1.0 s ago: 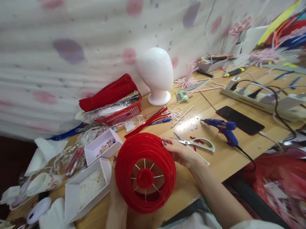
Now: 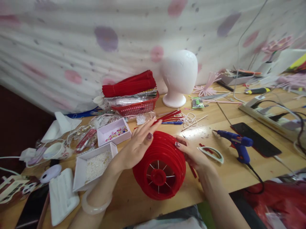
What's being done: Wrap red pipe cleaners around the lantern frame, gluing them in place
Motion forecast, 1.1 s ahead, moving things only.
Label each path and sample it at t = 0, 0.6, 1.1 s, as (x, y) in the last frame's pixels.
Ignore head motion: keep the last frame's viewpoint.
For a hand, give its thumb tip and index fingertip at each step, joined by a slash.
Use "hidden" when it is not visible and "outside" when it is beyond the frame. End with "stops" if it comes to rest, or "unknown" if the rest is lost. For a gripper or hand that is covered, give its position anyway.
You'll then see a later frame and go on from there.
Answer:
red pipe-cleaner lantern: (159, 165) (156, 174) (156, 173)
left hand: (156, 133)/(161, 122) (183, 131)/(182, 119) (187, 128)/(183, 118)

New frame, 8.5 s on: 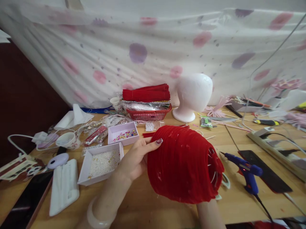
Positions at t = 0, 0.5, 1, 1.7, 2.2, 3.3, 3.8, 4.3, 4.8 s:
red pipe-cleaner lantern: (184, 164) (181, 150) (172, 133) (148, 119) (134, 120) (138, 133) (141, 139) (146, 142) (155, 148)
left hand: (167, 140)/(169, 143) (167, 148)/(167, 139) (149, 129)/(152, 120) (131, 130)/(129, 116) (126, 133)/(120, 117) (144, 144)/(132, 129) (165, 155)/(150, 137) (161, 158)/(138, 135) (160, 162)/(146, 140)

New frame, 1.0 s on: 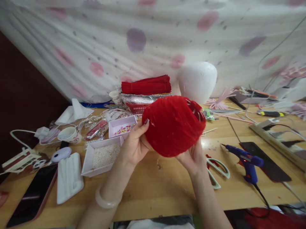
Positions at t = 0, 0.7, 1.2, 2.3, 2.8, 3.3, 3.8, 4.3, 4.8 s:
red pipe-cleaner lantern: (173, 126) (148, 112) (134, 114) (138, 126) (141, 133) (146, 135) (155, 141) (149, 139) (140, 132)
left hand: (150, 122)/(152, 113) (132, 124)/(129, 110) (126, 127)/(119, 111) (144, 137)/(131, 123) (165, 148)/(150, 131) (162, 151)/(138, 128) (161, 154)/(146, 134) (159, 151)/(146, 134) (153, 145)/(139, 129)
right hand: (196, 128)/(176, 127) (176, 138)/(171, 141) (188, 130)/(185, 125) unknown

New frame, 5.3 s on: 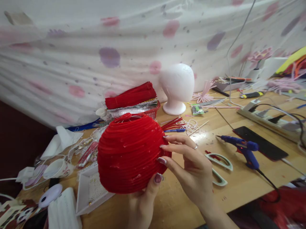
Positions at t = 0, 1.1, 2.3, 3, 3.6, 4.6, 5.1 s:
red pipe-cleaner lantern: (133, 153) (146, 153) (158, 155) (154, 152) (145, 153) (144, 152) (137, 154)
left hand: (154, 174)/(144, 159) (157, 172)/(132, 149) (163, 180)/(142, 154) (154, 168)/(137, 149) (154, 169)/(134, 150) (144, 171)/(130, 153) (143, 174)/(121, 153)
right hand: (161, 157)/(161, 149) (222, 130)/(234, 121) (191, 156)/(185, 160) (236, 143)/(225, 147) (169, 165)/(172, 167) (172, 165)/(174, 159) (178, 169)/(182, 173)

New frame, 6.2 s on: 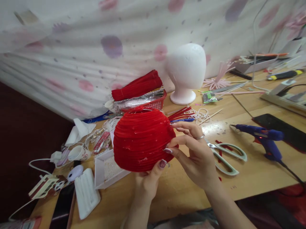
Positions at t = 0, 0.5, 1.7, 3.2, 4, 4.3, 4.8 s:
red pipe-cleaner lantern: (144, 140) (147, 138) (150, 137) (140, 141) (146, 142) (157, 142) (164, 162)
left hand: (164, 158)/(156, 148) (154, 157)/(141, 137) (154, 153)/(142, 136) (159, 152)/(155, 149) (177, 157)/(170, 150) (162, 163)/(157, 150) (160, 189)/(150, 169)
right hand: (167, 146)/(168, 148) (247, 127)/(235, 132) (203, 131)/(220, 130) (182, 135)/(179, 139) (193, 136)/(194, 130) (205, 131)/(208, 120) (217, 136)/(216, 128)

